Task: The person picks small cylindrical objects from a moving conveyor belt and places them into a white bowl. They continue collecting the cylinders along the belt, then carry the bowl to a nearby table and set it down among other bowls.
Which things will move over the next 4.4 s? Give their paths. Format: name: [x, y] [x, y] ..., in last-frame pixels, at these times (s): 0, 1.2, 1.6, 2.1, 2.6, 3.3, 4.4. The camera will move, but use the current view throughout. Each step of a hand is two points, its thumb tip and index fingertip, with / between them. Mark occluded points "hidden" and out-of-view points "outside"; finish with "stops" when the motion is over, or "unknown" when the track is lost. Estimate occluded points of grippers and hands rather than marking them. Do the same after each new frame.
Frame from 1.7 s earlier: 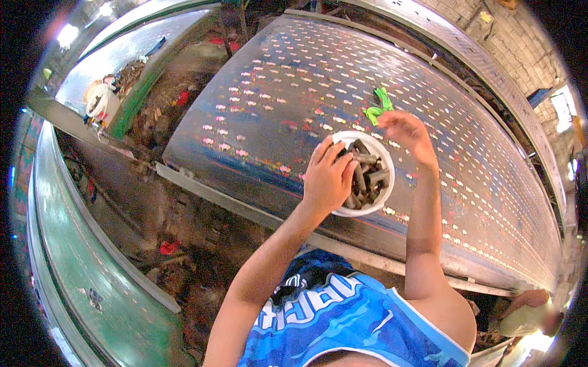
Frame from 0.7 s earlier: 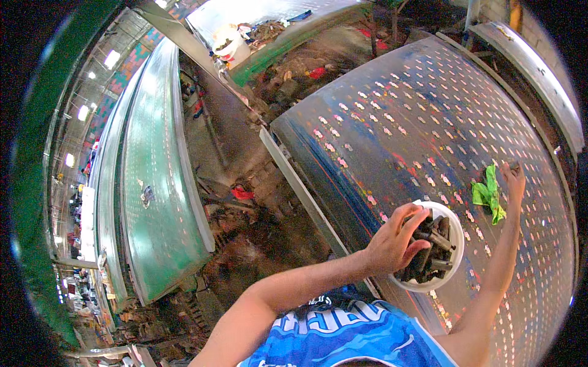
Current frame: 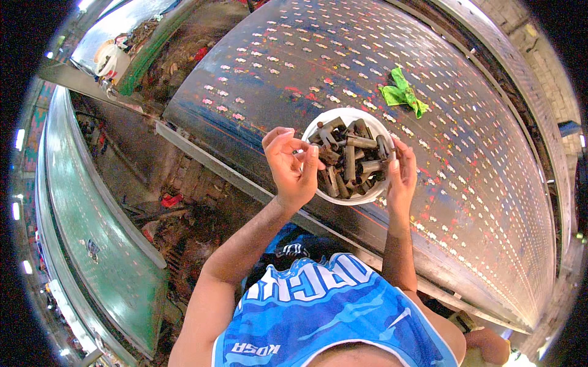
white plastic bucket: [348, 156] [231, 131] [135, 115] [117, 89] [145, 55] outside [172, 4]
left hand: [309, 148]/[290, 131] [184, 128]/[192, 137] [109, 121]/[117, 128] [99, 90]/[101, 100] [133, 49]/[133, 57] outside/[173, 2] outside
right hand: [398, 157]/[398, 139] [296, 107]/[282, 98] [166, 79]/[166, 79] [144, 64]/[140, 67] [167, 41]/[170, 42] outside outside/[187, 1]

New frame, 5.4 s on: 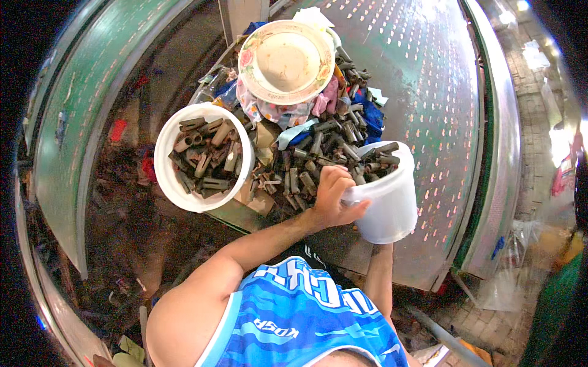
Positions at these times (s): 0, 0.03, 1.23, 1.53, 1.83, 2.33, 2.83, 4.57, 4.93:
white plastic bucket: [381, 193] [384, 190] [360, 113] [369, 118] [388, 100] [412, 234] [423, 274] [442, 324] [432, 345]
left hand: [366, 199]/[353, 185] [363, 195]/[351, 180] [289, 92]/[293, 80] [307, 71]/[310, 61] [346, 18]/[347, 13] [409, 205]/[414, 185] [436, 266]/[446, 258] [438, 317]/[448, 317] [429, 338]/[438, 339]
right hand: [404, 202]/[388, 190] [409, 201]/[393, 189] [411, 80]/[400, 78] [434, 103]/[419, 95] [459, 112]/[443, 100] [440, 251]/[437, 236] [416, 291]/[418, 276] [433, 325]/[433, 330] [426, 348]/[423, 351]

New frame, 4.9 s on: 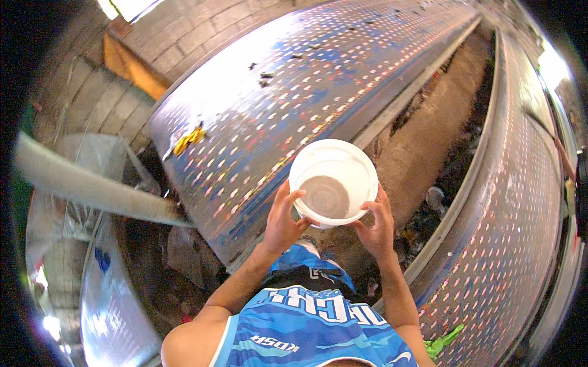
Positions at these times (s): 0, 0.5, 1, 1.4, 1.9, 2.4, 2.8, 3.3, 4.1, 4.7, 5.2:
white plastic bucket: [333, 183] [388, 112] [387, 75] [367, 58] [358, 56] [360, 58] [357, 57] [355, 56] [386, 56] [415, 47] [427, 43]
small metal cylinder: [253, 66] [253, 66] [253, 66] [253, 66] [253, 66] [258, 65] [283, 65] [338, 32] hidden hidden hidden
small metal cylinder: hidden [314, 45] [314, 45] [314, 45] [314, 45] [314, 45] [314, 45] [314, 45] [308, 54] [391, 30] hidden
left hand: [318, 221]/[303, 191] [379, 142]/[371, 117] [392, 101]/[374, 82] [314, 99]/[296, 99] [262, 76]/[244, 77] [257, 69]/[252, 72] [282, 69]/[276, 71] [334, 39]/[332, 43] [315, 50]/[303, 50] [396, 28]/[394, 29] [392, 30]/[385, 27]
right hand: [350, 218]/[364, 205] [396, 145]/[405, 127] [404, 94]/[409, 87] [384, 71]/[388, 65] [372, 66]/[376, 59] [373, 67]/[377, 61] [373, 69]/[376, 63] [372, 71]/[373, 63] [402, 70]/[405, 62] [429, 63]/[431, 57] [440, 56]/[441, 51]

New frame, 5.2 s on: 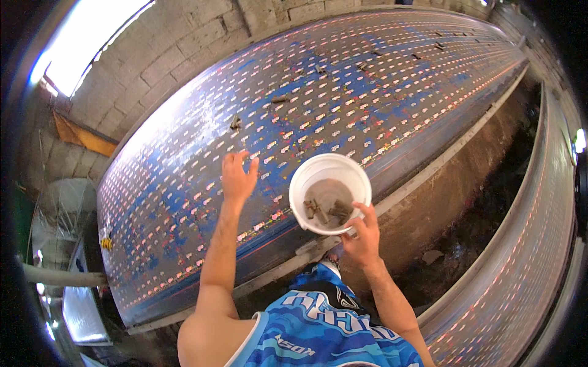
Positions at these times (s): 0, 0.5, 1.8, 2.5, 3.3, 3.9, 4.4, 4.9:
white plastic bucket: [330, 194] [382, 143] [419, 135] [438, 111] [454, 88] [458, 92] [480, 88] [493, 80]
left hand: [256, 161]/[246, 153] [239, 127]/[219, 121] [331, 76]/[325, 68] [389, 129]/[381, 122] [366, 66]/[359, 62] [376, 58]/[370, 55] [434, 66]/[428, 64] [498, 69]/[492, 60]
right hand: [344, 231]/[349, 225] [394, 176]/[400, 168] [431, 161]/[437, 154] [453, 137]/[457, 127] [469, 107]/[471, 99] [474, 109]/[477, 102] [492, 105]/[494, 99] [502, 96]/[503, 93]

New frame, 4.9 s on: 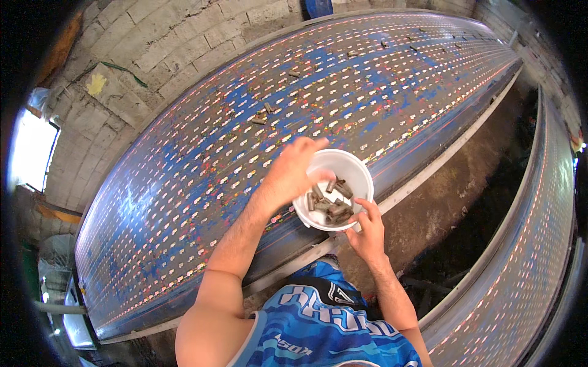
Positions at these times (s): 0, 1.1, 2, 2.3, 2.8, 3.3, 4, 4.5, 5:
white plastic bucket: [334, 190] [405, 120] [412, 114] [447, 106] [473, 84] [474, 85] [479, 76] [484, 71] [484, 71]
small metal cylinder: [294, 75] [293, 78] [431, 71] hidden hidden hidden hidden hidden hidden
small metal cylinder: hidden hidden hidden hidden [361, 53] [331, 61] hidden hidden hidden
small metal cylinder: hidden hidden [417, 48] [417, 48] [417, 48] [417, 48] [435, 53] [474, 70] hidden
left hand: [327, 173]/[322, 143] [291, 88]/[285, 78] [415, 94]/[417, 78] [438, 97]/[433, 88] [380, 71]/[372, 67] [334, 63]/[324, 63] [431, 65]/[425, 58] [465, 71]/[461, 70] [487, 58]/[482, 50]
right hand: [350, 228]/[354, 221] [420, 146]/[422, 138] [430, 140]/[434, 132] [458, 131]/[463, 124] [479, 99]/[484, 96] [489, 100]/[489, 95] [492, 91]/[491, 86] [491, 85]/[492, 82] [492, 86]/[493, 83]

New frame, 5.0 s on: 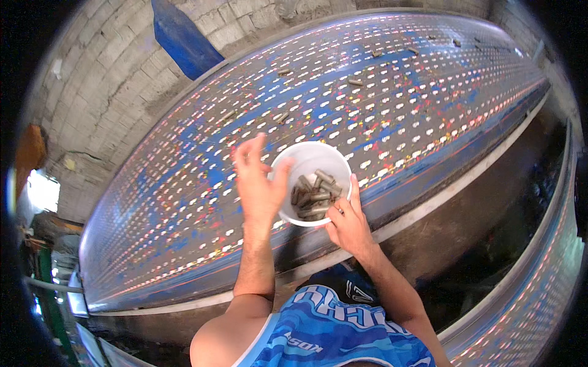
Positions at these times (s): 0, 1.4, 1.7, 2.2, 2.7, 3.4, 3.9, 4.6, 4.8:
white plastic bucket: [311, 183] [401, 118] [401, 117] [398, 111] [430, 143] [471, 107] [482, 92] stops
small metal cylinder: [284, 72] hidden hidden [348, 71] hidden hidden hidden hidden hidden
small metal cylinder: [355, 83] [355, 83] [355, 83] [355, 83] [355, 83] [355, 83] [355, 83] [370, 44] hidden
left hand: [291, 159]/[270, 138] [279, 74]/[277, 70] [281, 80]/[278, 79] [339, 75]/[336, 75] [402, 147]/[388, 133] [453, 111]/[448, 96] [422, 70]/[408, 63] [364, 52]/[362, 49] [368, 57]/[367, 52]
right hand: [331, 221]/[332, 216] [412, 147]/[418, 141] [409, 150]/[413, 141] [406, 149]/[411, 141] [449, 177]/[453, 169] [484, 134]/[486, 129] [494, 113]/[498, 107] stops

